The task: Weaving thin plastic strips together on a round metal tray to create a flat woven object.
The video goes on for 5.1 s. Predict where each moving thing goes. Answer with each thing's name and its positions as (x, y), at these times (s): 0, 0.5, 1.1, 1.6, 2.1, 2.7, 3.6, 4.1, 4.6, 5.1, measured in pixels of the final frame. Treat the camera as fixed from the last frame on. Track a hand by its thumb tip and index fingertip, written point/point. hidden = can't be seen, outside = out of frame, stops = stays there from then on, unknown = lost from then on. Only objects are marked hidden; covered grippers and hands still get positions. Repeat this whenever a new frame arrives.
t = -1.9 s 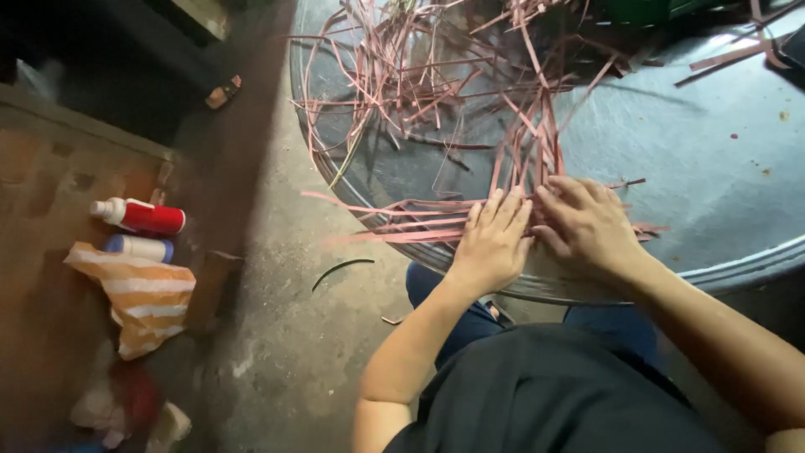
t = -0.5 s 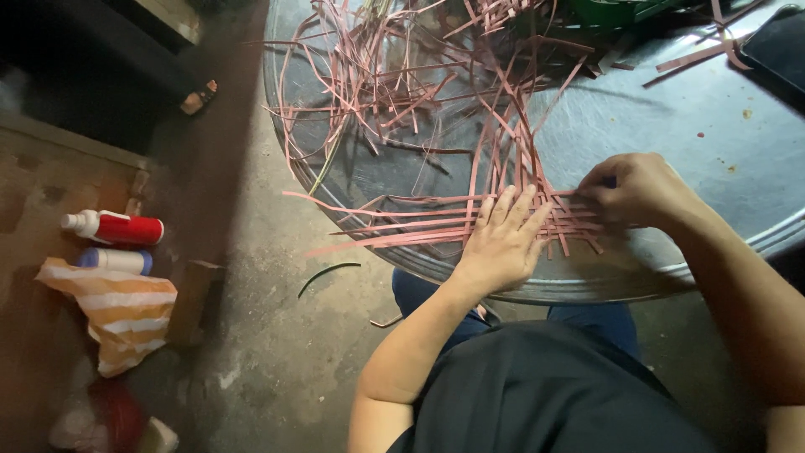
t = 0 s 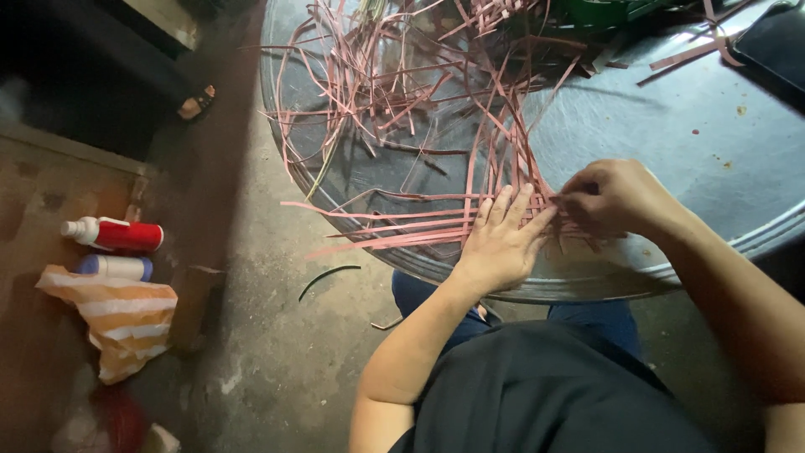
left hand: (543, 240)/(553, 207) (542, 239)/(554, 206) (533, 223)/(539, 188) (533, 223)/(550, 197) (535, 224)/(541, 190) (546, 224)/(546, 194) (534, 257)/(542, 227) (549, 245)/(557, 214) (549, 245)/(555, 215) (547, 246)/(550, 214)
right hand: (563, 198)/(562, 200) (601, 255)/(599, 239) (573, 233)/(578, 211) (559, 244)/(562, 222) (569, 249)/(561, 220) (559, 252)/(549, 229) (520, 161)/(521, 150) (559, 130)/(564, 127) (552, 116)/(568, 96) (567, 253)/(553, 213)

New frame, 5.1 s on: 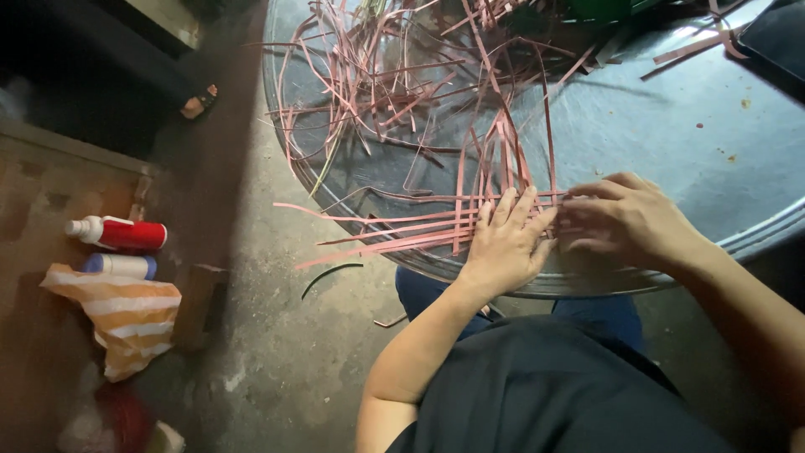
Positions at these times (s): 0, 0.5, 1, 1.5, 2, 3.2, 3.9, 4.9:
left hand: (552, 241)/(554, 209) (544, 251)/(542, 208) (536, 251)/(539, 209) (542, 248)/(538, 206) (543, 250)/(539, 207) (542, 245)/(555, 208) (543, 243)/(542, 203) (534, 245)/(540, 222)
right hand: (572, 248)/(557, 208) (554, 182)/(547, 173) (522, 154)/(522, 148) (547, 150)/(543, 143) (546, 154)/(545, 147) (574, 257)/(559, 213) (565, 251)/(556, 197) (560, 252)/(557, 195)

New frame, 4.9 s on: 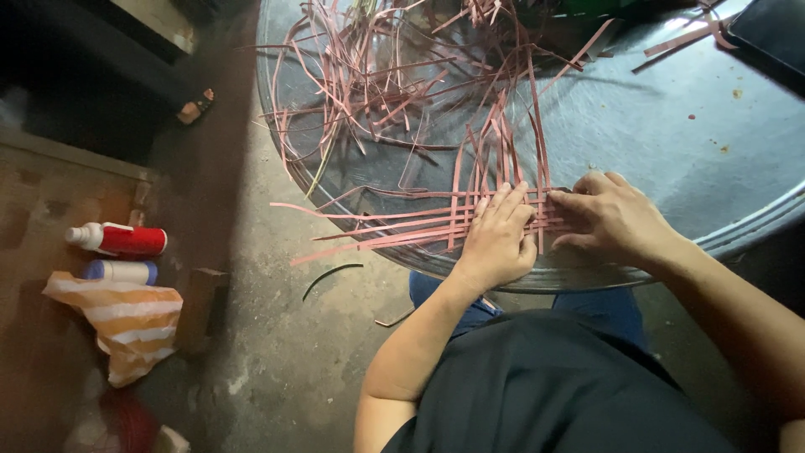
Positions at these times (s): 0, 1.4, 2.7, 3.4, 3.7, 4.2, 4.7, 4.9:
pink woven strip mat: (502, 216) (514, 217) (513, 217) (521, 221) (518, 225) (514, 221) stops
left hand: (528, 240)/(534, 217) (479, 211)/(483, 189) (493, 214)/(491, 202) (490, 215)/(492, 198) (546, 239)/(552, 213) (547, 231)/(554, 204) (554, 241)/(551, 198) (552, 239)/(549, 197)
right hand: (555, 246)/(550, 190) (517, 229)/(522, 187) (517, 234)/(526, 196) (572, 244)/(572, 200) (583, 238)/(569, 205) (587, 228)/(564, 210) (578, 230)/(561, 185) (572, 233)/(556, 184)

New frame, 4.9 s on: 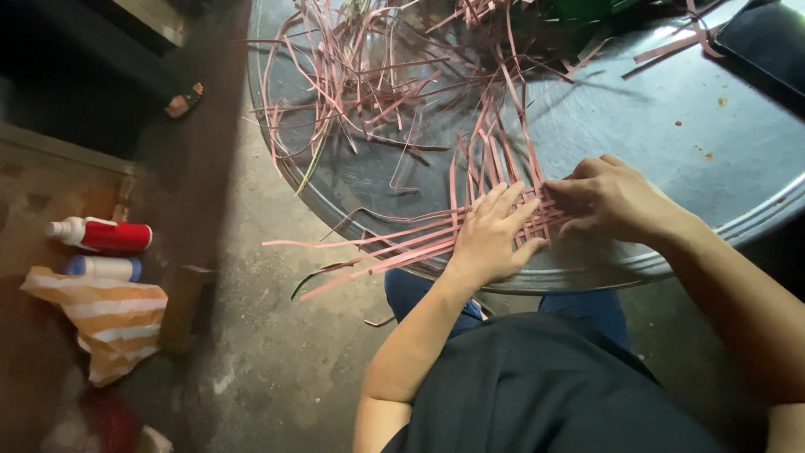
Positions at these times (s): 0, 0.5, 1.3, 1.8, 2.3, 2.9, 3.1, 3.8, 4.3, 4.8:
left hand: (541, 241)/(538, 199) (533, 240)/(527, 200) (533, 242)/(520, 200) (520, 232)/(517, 207) (523, 235)/(516, 203) (523, 235)/(513, 195) (523, 237)/(513, 192) (525, 236)/(518, 190) (513, 223)/(508, 194) (457, 218)/(461, 205)
right hand: (560, 235)/(545, 186) (545, 237)/(535, 182) (542, 240)/(534, 183) (543, 238)/(526, 177) (537, 238)/(522, 182) (546, 231)/(532, 170) (544, 237)/(531, 174) (540, 238)/(528, 179) (553, 242)/(534, 175) (501, 249)/(495, 210)

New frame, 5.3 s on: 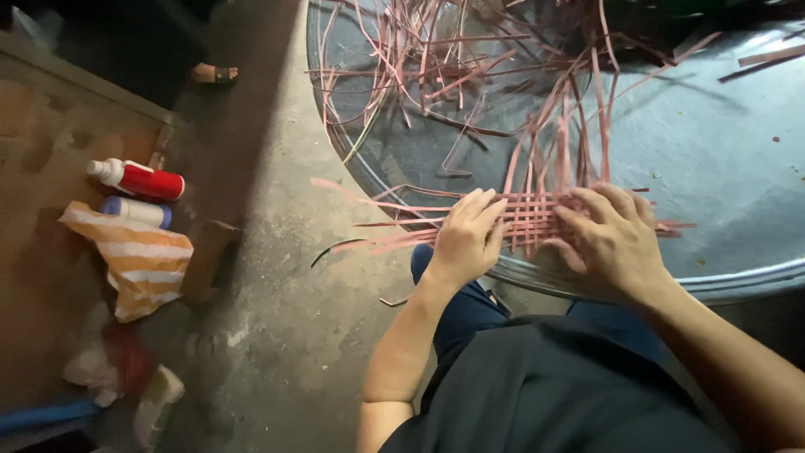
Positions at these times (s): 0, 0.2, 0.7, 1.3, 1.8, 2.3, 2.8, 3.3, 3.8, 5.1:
left hand: (503, 223)/(505, 204) (504, 237)/(499, 226) (522, 263)/(508, 250) (516, 267)/(506, 251) (495, 255)/(500, 247) (524, 258)/(517, 253) (533, 261)/(507, 249) (529, 260)/(513, 251) (524, 262)/(507, 252) (510, 254)/(506, 245)
right hand: (550, 243)/(558, 212) (541, 239)/(538, 210) (511, 229)/(489, 217) (509, 224)/(507, 215) (513, 221)/(508, 216) (521, 210)/(511, 206) (524, 218)/(512, 216) (525, 221)/(514, 215) (524, 217)/(510, 209) (565, 204)/(554, 183)

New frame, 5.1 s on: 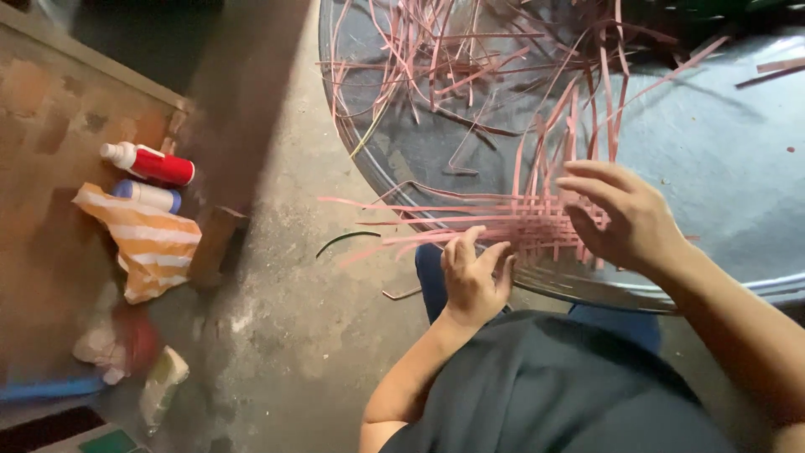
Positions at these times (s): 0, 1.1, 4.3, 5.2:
pink woven strip mat: (558, 224) (560, 227) (557, 245) (557, 245)
left hand: (512, 255)/(508, 246) (600, 233)/(610, 200) (587, 265)/(598, 234) (529, 263)/(546, 264)
right hand: (569, 206)/(559, 185) (561, 299)/(577, 220) unknown

